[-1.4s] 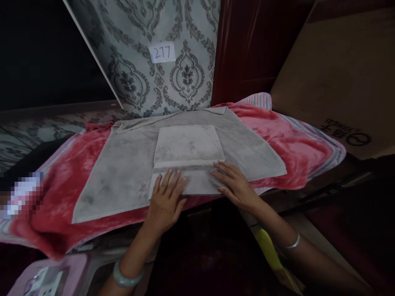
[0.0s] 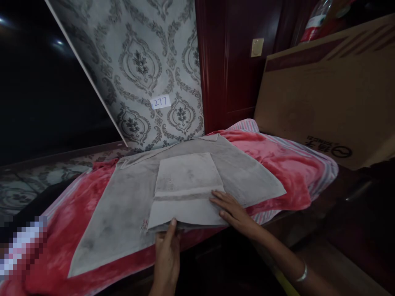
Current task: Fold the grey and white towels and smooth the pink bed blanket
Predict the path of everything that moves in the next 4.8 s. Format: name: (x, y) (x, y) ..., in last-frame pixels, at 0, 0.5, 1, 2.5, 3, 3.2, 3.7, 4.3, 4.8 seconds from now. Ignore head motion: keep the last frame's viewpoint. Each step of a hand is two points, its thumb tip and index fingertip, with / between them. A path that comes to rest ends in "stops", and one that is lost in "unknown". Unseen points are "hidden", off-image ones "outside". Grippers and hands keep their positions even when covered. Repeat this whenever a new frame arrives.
small folded grey towel with white band: (188, 186) (184, 186) (157, 206) (183, 192) stops
left hand: (176, 218)/(170, 213) (169, 207)/(161, 201) (120, 225)/(117, 219) (145, 185)/(140, 179) (167, 180)/(162, 173) (165, 179)/(158, 174) (161, 179)/(156, 174) (163, 178)/(156, 174) (165, 179)/(157, 174)
right hand: (218, 212)/(208, 200) (223, 199)/(215, 189) (201, 173)/(197, 166) (212, 167)/(212, 160) (192, 172)/(194, 163) (192, 171)/(194, 163) (193, 170)/(195, 163) (188, 176)/(190, 166) (198, 178)/(200, 168)

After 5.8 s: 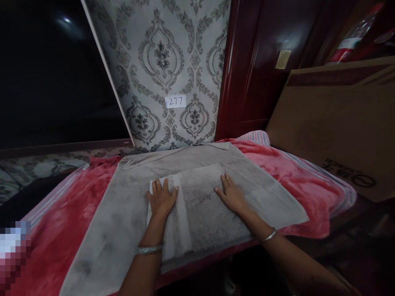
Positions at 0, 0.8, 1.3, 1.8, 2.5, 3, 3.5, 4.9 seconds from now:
small folded grey towel with white band: (195, 206) (195, 206) (195, 206) (195, 206) (192, 204) (195, 199) (202, 210) (210, 204)
left hand: (175, 187)/(166, 180) (175, 185)/(166, 179) (175, 185)/(166, 179) (163, 194)/(154, 187) (161, 213)/(160, 209) (161, 201)/(160, 199) (162, 224)/(158, 215) (186, 205)/(179, 200)
right hand: (216, 189)/(221, 177) (216, 186)/(221, 175) (213, 213)/(213, 194) (230, 204)/(231, 189) (232, 205)/(232, 191) (252, 223)/(241, 227) (237, 221)/(209, 215) (237, 191)/(229, 192)

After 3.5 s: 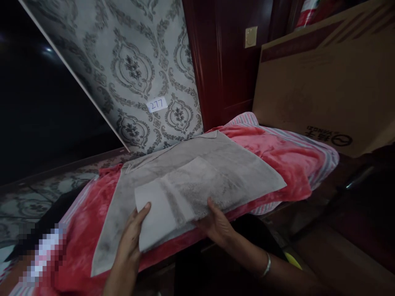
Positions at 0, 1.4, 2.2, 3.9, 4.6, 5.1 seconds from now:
small folded grey towel with white band: (188, 194) (200, 189) (197, 185) (193, 185) (209, 188) (211, 189)
left hand: (151, 208)/(150, 203) (171, 192)/(168, 189) (170, 177)/(168, 176) (170, 180)/(166, 172) (174, 195)/(170, 179) (174, 196)/(170, 179)
right hand: (208, 196)/(191, 197) (220, 173)/(214, 176) (217, 164)/(209, 166) (217, 169)/(210, 168) (221, 180)/(217, 179) (221, 183)/(219, 176)

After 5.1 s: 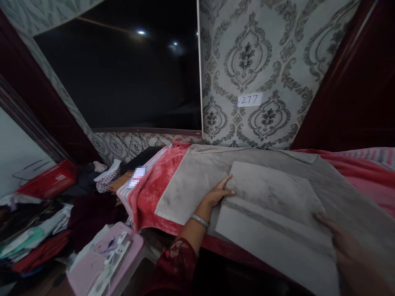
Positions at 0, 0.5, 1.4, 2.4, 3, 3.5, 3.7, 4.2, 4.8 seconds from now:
small folded grey towel with white band: (276, 214) (275, 214) (262, 205) (268, 204) hidden hidden hidden hidden hidden
left hand: (236, 194)/(233, 175) (236, 195)/(232, 175) (235, 182)/(230, 169) (246, 179)/(236, 164) unknown
right hand: (308, 220)/(302, 208) (308, 218)/(301, 210) (307, 207)/(300, 194) (340, 214)/(326, 195) unknown

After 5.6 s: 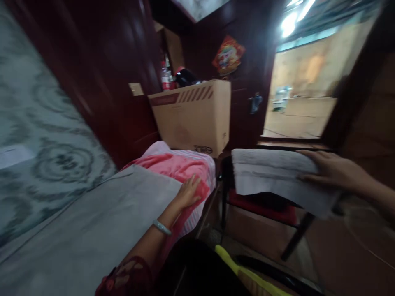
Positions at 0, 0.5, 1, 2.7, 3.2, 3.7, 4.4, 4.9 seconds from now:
large grey towel: (99, 230) (99, 230) (99, 230) (82, 281) (99, 283) (103, 278) (109, 265) (105, 264)
left hand: (197, 198)/(200, 178) outside/(77, 282) outside unknown

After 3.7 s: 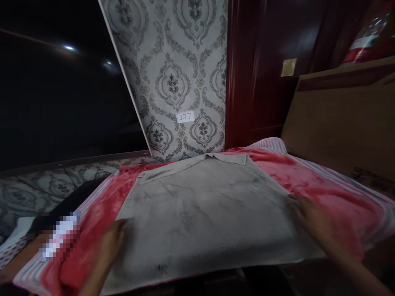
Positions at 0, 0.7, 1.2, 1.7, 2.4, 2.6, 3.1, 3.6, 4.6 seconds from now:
large grey towel: (202, 210) (202, 203) (199, 200) (203, 205) (200, 202) stops
left hand: (137, 222)/(140, 216) (160, 175)/(157, 178) (155, 165)/(151, 166) (146, 168)/(143, 171) (172, 167)/(172, 164) (159, 166)/(157, 165) (156, 165)/(152, 166) (157, 165)/(153, 167) (134, 205)/(130, 199)
right hand: (289, 206)/(284, 199) (232, 167)/(232, 163) (235, 155)/(237, 150) unknown

